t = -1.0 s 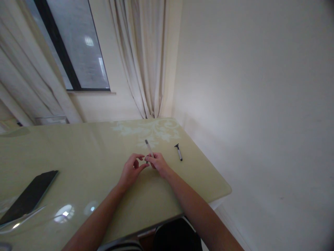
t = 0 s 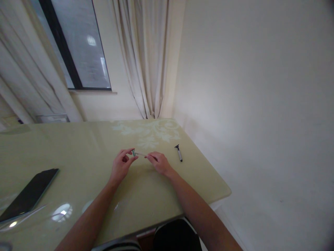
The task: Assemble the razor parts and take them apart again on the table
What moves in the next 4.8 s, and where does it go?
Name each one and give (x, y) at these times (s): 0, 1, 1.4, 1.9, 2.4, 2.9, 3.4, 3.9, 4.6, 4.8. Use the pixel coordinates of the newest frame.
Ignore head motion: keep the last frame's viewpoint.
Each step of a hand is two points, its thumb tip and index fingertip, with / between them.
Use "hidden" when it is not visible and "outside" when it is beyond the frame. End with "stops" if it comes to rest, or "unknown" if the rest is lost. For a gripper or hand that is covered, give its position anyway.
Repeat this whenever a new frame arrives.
left hand: (137, 155)/(135, 149) (140, 157)/(139, 151) (141, 158)/(140, 151) (142, 158)/(141, 152) (141, 158)/(139, 152) stops

